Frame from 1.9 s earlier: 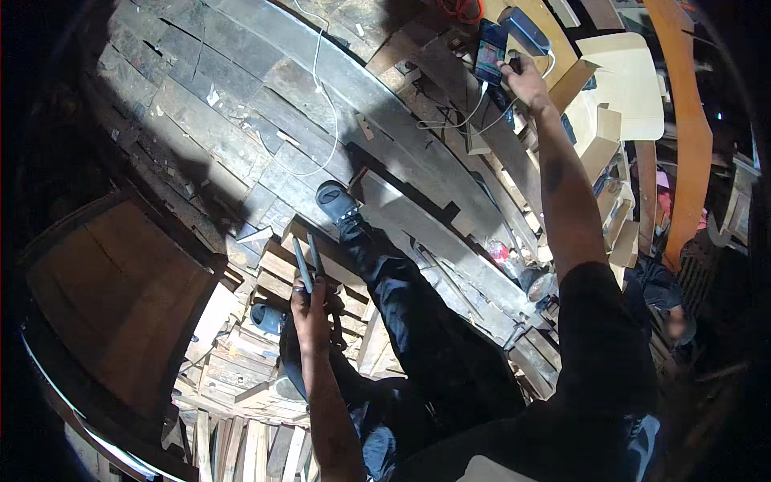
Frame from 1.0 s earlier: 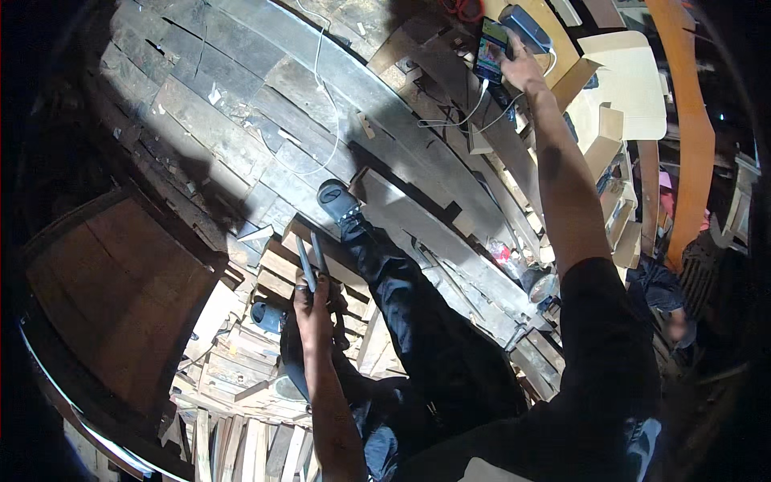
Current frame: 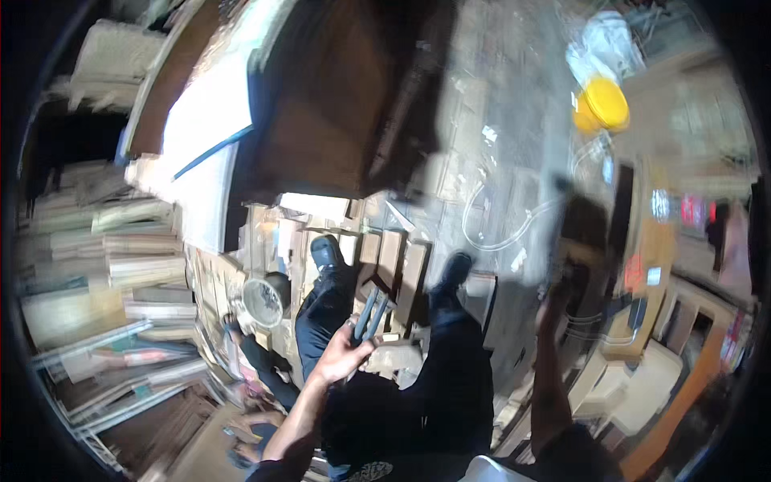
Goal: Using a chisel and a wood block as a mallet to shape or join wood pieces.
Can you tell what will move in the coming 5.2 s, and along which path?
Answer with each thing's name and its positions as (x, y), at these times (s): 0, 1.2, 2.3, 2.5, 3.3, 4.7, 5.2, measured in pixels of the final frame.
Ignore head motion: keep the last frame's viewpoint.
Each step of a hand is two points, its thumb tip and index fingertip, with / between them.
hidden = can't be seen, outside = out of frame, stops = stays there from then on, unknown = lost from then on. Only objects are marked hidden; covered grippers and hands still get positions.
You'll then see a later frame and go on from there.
pair of dark pens: (370, 317) (173, 317) (159, 178) (163, 169) (181, 196) (224, 186) (224, 186)
short pale wooden plank: hidden (192, 176) (192, 176) (192, 176) (192, 176) (192, 171) (159, 174)
left hand: (379, 340)/(371, 330) (171, 339)/(185, 323) (162, 334)/(169, 331) (170, 334)/(179, 335) (135, 282)/(138, 281) (202, 190)/(197, 171) (143, 186)/(154, 178)
right hand: (551, 289)/(558, 281) (149, 325)/(149, 320) (144, 179)/(150, 182) (149, 172)/(153, 174) (166, 195)/(178, 185) (196, 171)/(199, 167) (183, 164)/(181, 155)

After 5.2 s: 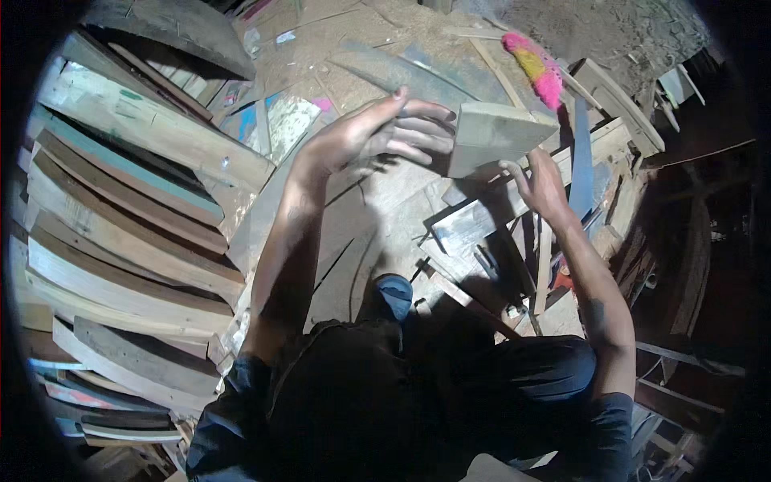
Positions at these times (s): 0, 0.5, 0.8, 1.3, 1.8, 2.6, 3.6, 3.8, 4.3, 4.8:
short pale wooden plank: (496, 135) (448, 113) (424, 140) (461, 163) (435, 198) (480, 197) (501, 210) (496, 211) (501, 212) (516, 206)
narrow wooden stick: (543, 257) (543, 257) (543, 257) (546, 229) (565, 215) (585, 218) (594, 217) (591, 219) (586, 234) (577, 225)
left hand: (403, 86)/(450, 116) (461, 137)/(400, 73) (408, 126)/(374, 93) (453, 178)/(428, 144) (342, 210)/(343, 193) (421, 219)/(409, 200) (451, 213)/(454, 195) (449, 220)/(442, 198) (465, 213)/(453, 201) (478, 224)/(475, 188)
right hand: (505, 166)/(514, 143) (459, 179)/(476, 151) (532, 143)/(539, 134) (530, 250)/(557, 232) (553, 217)/(550, 213) (555, 210)/(568, 193) (582, 204)/(568, 209) (586, 199)/(570, 204) (592, 212)/(574, 221) (570, 234)/(585, 208)

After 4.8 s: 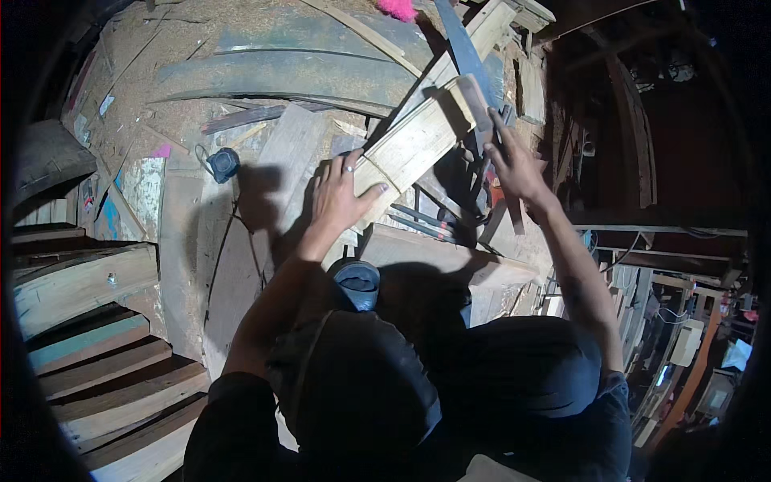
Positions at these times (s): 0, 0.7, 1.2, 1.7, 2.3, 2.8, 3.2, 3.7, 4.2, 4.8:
short pale wooden plank: (410, 149) (410, 142) (411, 131) (418, 130) (414, 137) (405, 134) (410, 133) (410, 132) (412, 139) (408, 133)
narrow wooden stick: (494, 145) (479, 143) (447, 167) (433, 190) (487, 151) (430, 196) (428, 195) (454, 162) (494, 140) (428, 194)
left hand: (378, 187)/(354, 150) (374, 205)/(352, 147) (375, 210)/(344, 151) (379, 207)/(352, 149) (376, 205)/(343, 148) (371, 206)/(338, 148) (366, 205)/(336, 150) (374, 204)/(340, 145) (378, 206)/(346, 149) (368, 202)/(337, 145)
right hand: (486, 148)/(489, 113) (465, 159)/(464, 130) (439, 180)/(434, 159) (432, 196)/(419, 173) (463, 159)/(467, 134) (433, 202)/(425, 180) (423, 199)/(418, 177) (445, 169)/(440, 143) (459, 144)/(458, 117) (428, 192)/(417, 171)

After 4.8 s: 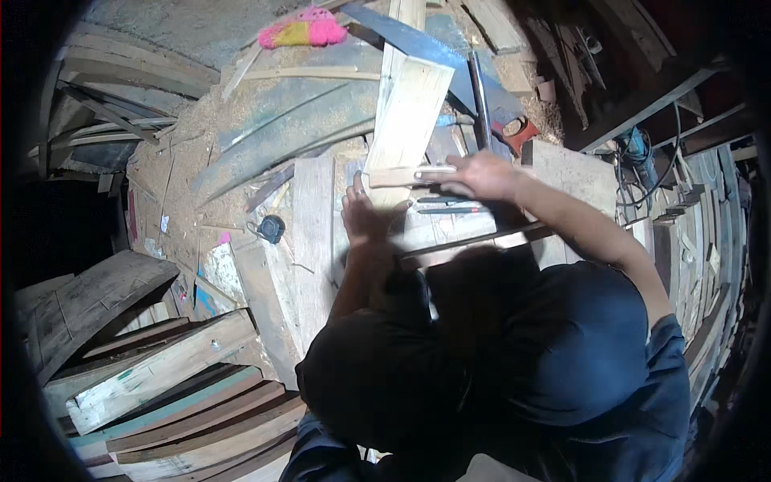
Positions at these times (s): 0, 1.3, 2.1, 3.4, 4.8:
narrow wooden stick: (443, 176) (476, 103) (486, 102) (444, 157) (468, 93)
right hand: (446, 174)/(427, 159) (469, 128)/(460, 109) (472, 124)/(465, 101) (446, 165)/(425, 146) (466, 122)/(455, 96)

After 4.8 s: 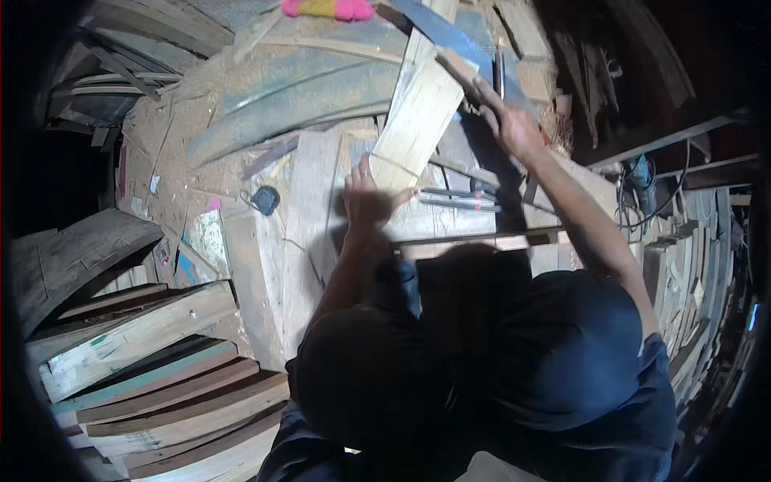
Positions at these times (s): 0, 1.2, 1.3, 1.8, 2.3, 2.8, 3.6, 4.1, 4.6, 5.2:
narrow wooden stick: (485, 95) (487, 114) (475, 115) (492, 116) (498, 116) (454, 179) (454, 185) (504, 109) (486, 127) (496, 115)
right hand: (479, 122)/(472, 96) (502, 149)/(503, 111) (502, 147)/(496, 112) (508, 157)/(498, 133) (508, 157)/(499, 130) (490, 189)/(470, 171) (490, 192)/(468, 176) (508, 149)/(499, 123) (500, 166)/(490, 142) (507, 154)/(497, 128)

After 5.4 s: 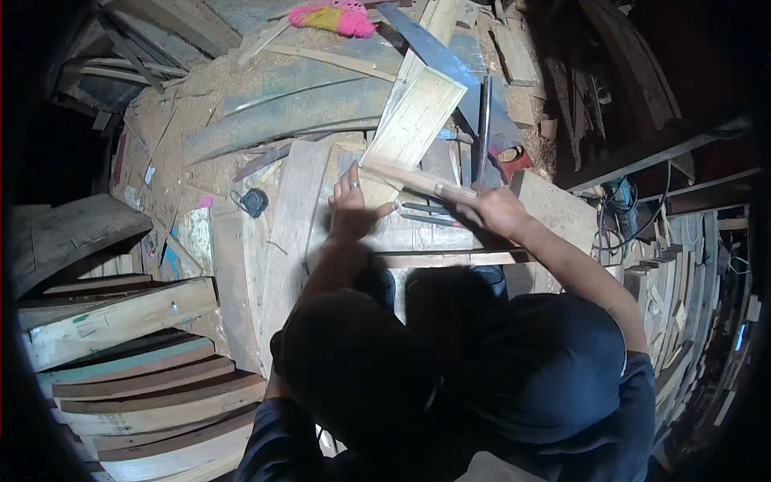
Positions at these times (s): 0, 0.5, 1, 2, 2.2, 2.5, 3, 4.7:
narrow wooden stick: (435, 188) (455, 136) (475, 118) (475, 128) (439, 179) (479, 140) (434, 187) (450, 161)
right hand: (464, 203)/(449, 180) (473, 167)/(459, 143) (473, 151)/(470, 128) (485, 164)/(479, 137) (472, 199)/(455, 176) (477, 183)/(468, 156) (468, 199)/(449, 174) (484, 179)/(477, 155)

